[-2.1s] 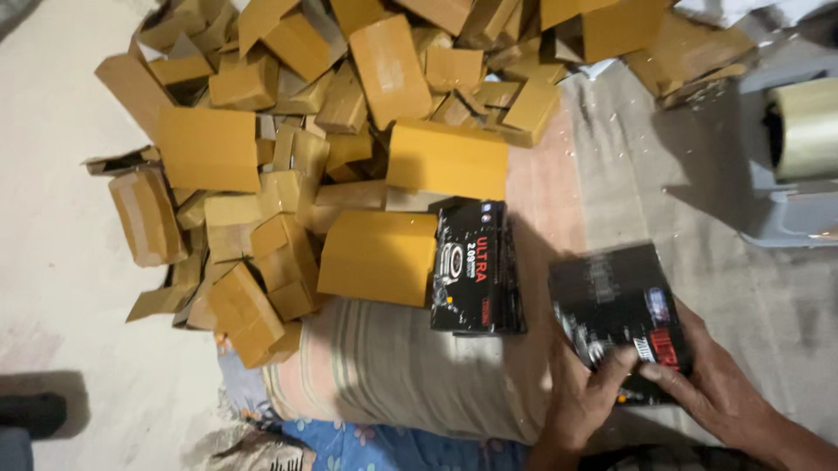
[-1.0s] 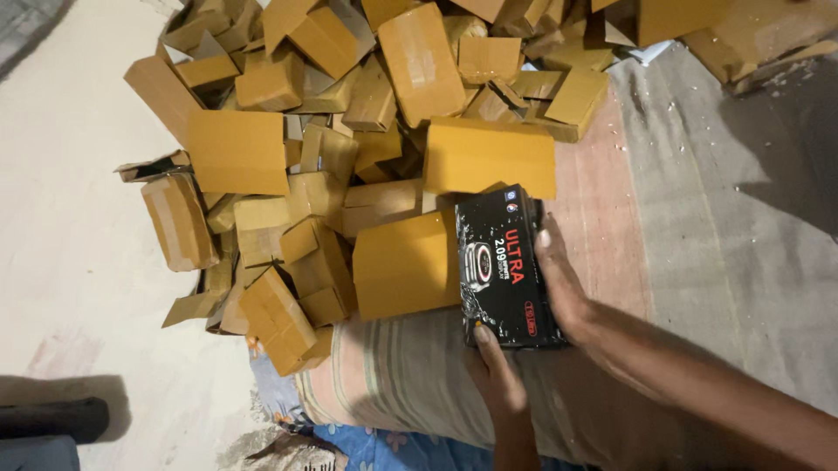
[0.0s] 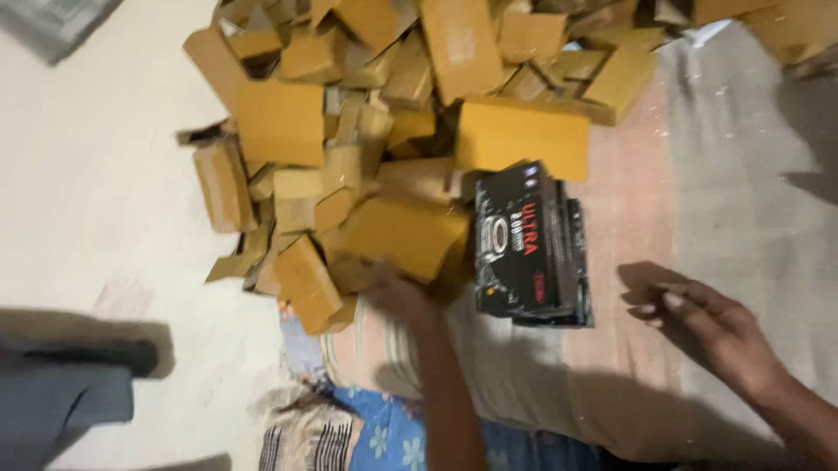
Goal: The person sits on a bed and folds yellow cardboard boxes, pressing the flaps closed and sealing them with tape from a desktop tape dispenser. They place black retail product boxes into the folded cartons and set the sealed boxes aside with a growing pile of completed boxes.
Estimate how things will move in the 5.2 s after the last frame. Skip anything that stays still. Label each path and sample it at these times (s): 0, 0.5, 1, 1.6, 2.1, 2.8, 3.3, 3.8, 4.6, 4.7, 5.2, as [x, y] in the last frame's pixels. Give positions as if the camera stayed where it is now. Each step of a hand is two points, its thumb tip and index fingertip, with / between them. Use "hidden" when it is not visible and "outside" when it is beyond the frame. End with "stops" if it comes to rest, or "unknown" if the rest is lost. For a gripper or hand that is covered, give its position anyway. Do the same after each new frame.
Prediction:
yellow cardboard carton: [406, 238] [571, 257] outside outside [822, 352] outside [827, 334] outside [804, 336] [793, 331] [801, 343]
left hand: [372, 255]/[377, 257] [509, 295]/[515, 295] outside [830, 451]/outside [726, 341]/[683, 267] [686, 303]/[694, 256] [680, 283]/[688, 269] [773, 354]/[694, 253] [698, 348]/[669, 304] [705, 348]/[669, 302] [785, 420]/[714, 366]
right hand: [674, 298]/[654, 289] [783, 375]/[815, 265] outside outside outside outside outside outside outside outside outside

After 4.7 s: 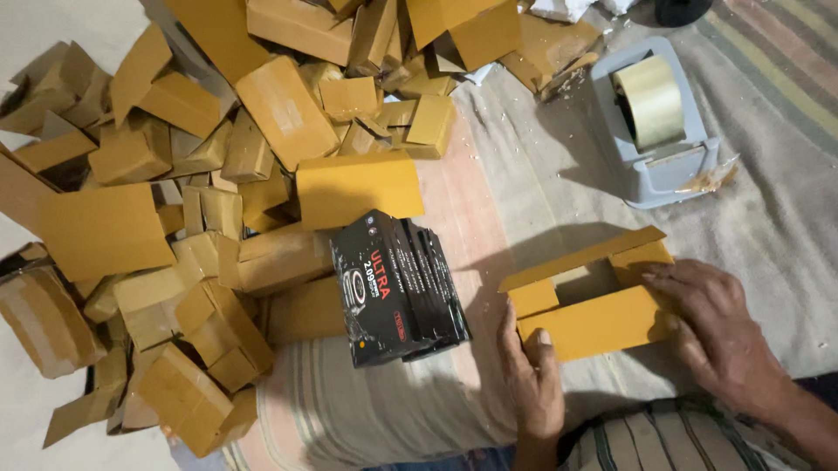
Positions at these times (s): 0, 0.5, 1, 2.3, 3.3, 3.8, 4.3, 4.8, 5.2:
yellow cardboard carton: [589, 298] [597, 306] [598, 320] [607, 281] [585, 247] [591, 250] [593, 284] [572, 281] [606, 263]
white foam sheet: [576, 7] [576, 7] [576, 7] [576, 7] outside outside [615, 36] [506, 294] [549, 277]
left hand: [543, 333]/[511, 302] [607, 372]/[552, 345] [573, 368]/[544, 336] [531, 297]/[515, 245] [509, 258]/[504, 225] [508, 261]/[504, 224] [519, 295]/[509, 248] [523, 294]/[498, 247] [594, 305]/[584, 280]
right hand: [673, 322]/[657, 278] [660, 305]/[660, 281] [646, 301]/[654, 268] [649, 285]/[654, 283] outside outside unknown

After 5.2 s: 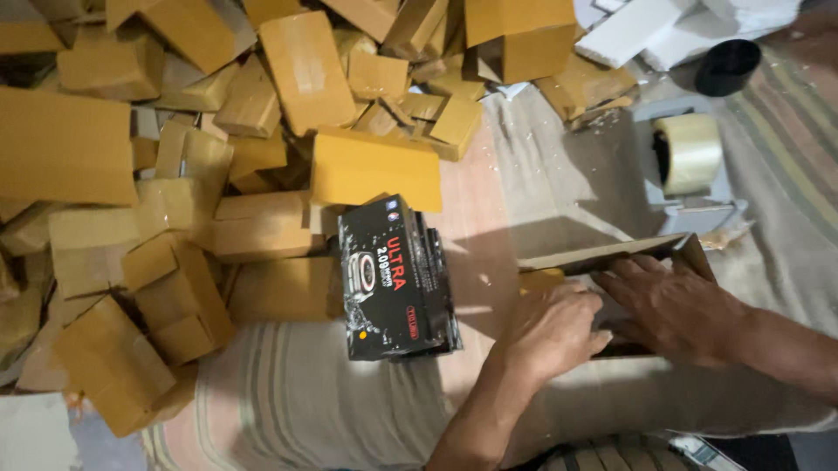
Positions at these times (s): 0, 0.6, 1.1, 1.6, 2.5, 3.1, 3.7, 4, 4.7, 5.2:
black ULTRA product box: [382, 277] [382, 277] [382, 277] [382, 277] [382, 271] [644, 238] [574, 311] [564, 303] [625, 309] [642, 317]
yellow cardboard carton: [615, 298] [614, 299] [607, 303] [604, 306] [538, 329] [605, 306] [613, 327] [614, 326] [614, 310] [637, 329]
white foam sheet: [609, 298] [655, 309] [655, 297] [645, 303] hidden hidden hidden hidden hidden hidden
left hand: [601, 337]/[593, 310] [616, 306]/[625, 306] [620, 307]/[616, 309] [618, 315]/[624, 314] [630, 338]/[629, 323] [627, 339]/[608, 328] [601, 352]/[605, 314] [563, 349]/[557, 317] [521, 330]/[493, 301] [540, 329]/[538, 327]
right hand: [612, 330]/[593, 268] [696, 365]/[685, 323] [681, 370]/[692, 345] [666, 361]/[669, 329] [359, 316]/[334, 315] [617, 316]/[618, 137] [616, 390]/[523, 249] [603, 362]/[517, 263] [549, 342]/[511, 294] [566, 355]/[539, 320]

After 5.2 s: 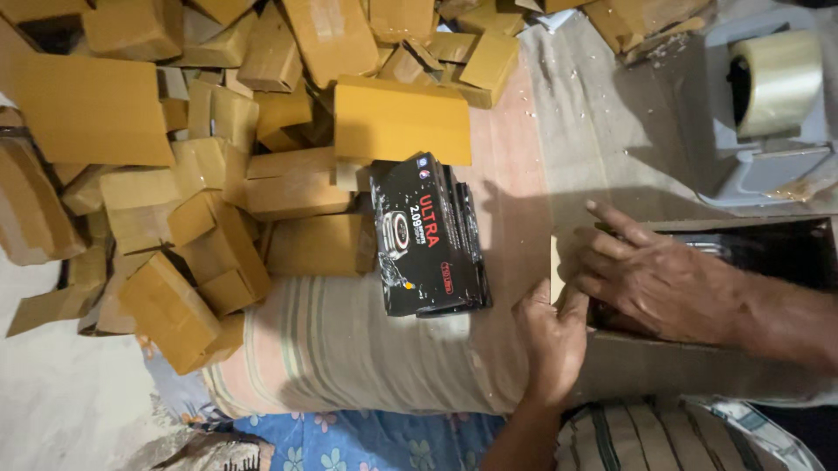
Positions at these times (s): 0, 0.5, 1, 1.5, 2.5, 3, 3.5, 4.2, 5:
black ULTRA product box: [700, 275] [651, 272] [670, 262] [651, 250] [642, 223] [656, 278] [644, 272] [646, 261] [675, 250]
yellow cardboard carton: [694, 288] [659, 270] [662, 275] [659, 254] [664, 215] [678, 276] [666, 266] [659, 263] [673, 251]
left hand: [581, 287]/[578, 285] [553, 300]/[549, 299] [547, 295]/[544, 297] [547, 281]/[547, 291] [522, 282]/[534, 251] [539, 294]/[566, 279] [556, 274]/[562, 259] [577, 288]/[561, 258] [615, 314]/[597, 255]
right hand: [609, 315]/[579, 277] [653, 334]/[627, 289] [591, 285]/[569, 235] [664, 293]/[623, 247] [686, 290]/[679, 273] [698, 361]/[677, 329] [648, 345]/[637, 288] [702, 321]/[703, 229] [809, 237]/[787, 209]

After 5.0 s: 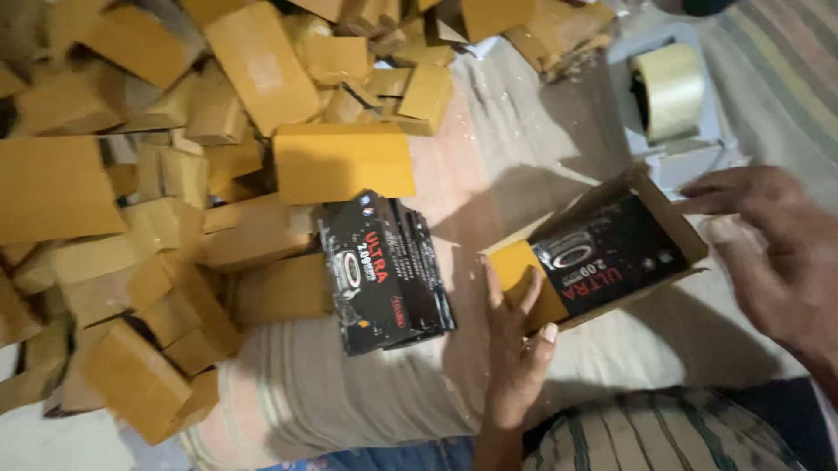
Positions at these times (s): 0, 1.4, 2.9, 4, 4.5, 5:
black ULTRA product box: [605, 255] [600, 250] hidden hidden [601, 300] hidden
yellow cardboard carton: [596, 259] [587, 254] [589, 264] [627, 282] [608, 305] [612, 309]
left hand: [553, 326]/[533, 271] [617, 300]/[621, 236] [472, 325]/[456, 271] [591, 289]/[517, 228] [586, 277]/[576, 250] [589, 273]/[576, 255]
right hand: [700, 236]/[680, 212] [675, 335]/[675, 299] [479, 315]/[464, 248] [671, 328]/[700, 278] [629, 285]/[638, 270] [609, 265]/[618, 256]

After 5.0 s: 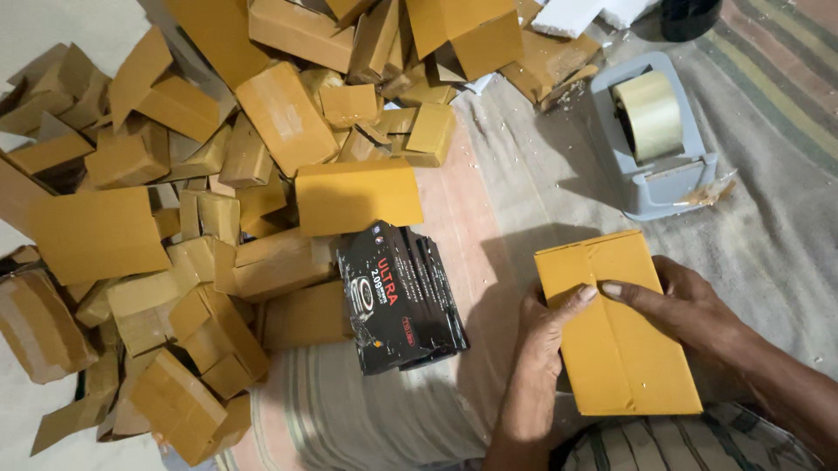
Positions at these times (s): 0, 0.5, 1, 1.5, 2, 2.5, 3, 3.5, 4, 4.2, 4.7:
yellow cardboard carton: [615, 323] [614, 312] [588, 298] [588, 299] [586, 294] [589, 298] [606, 285] [622, 287] [601, 304] [596, 301] [603, 305]
left hand: [588, 289]/[578, 272] [571, 266]/[559, 249] [545, 255]/[533, 247] [523, 251]/[524, 246] [536, 248]/[532, 245] [522, 245]/[528, 248] [528, 275]/[514, 255] [587, 276]/[548, 236] [604, 256]/[585, 259] [566, 261]/[551, 265] [604, 247]/[592, 251]
right hand: [606, 281]/[621, 272] [590, 262]/[603, 255] [579, 362]/[569, 277] [521, 291]/[521, 224] [604, 381]/[605, 293] [540, 323]/[540, 243] [655, 343]/[613, 278] [549, 318]/[527, 258] [619, 275]/[621, 239] [622, 272]/[626, 240] [639, 277]/[638, 249]

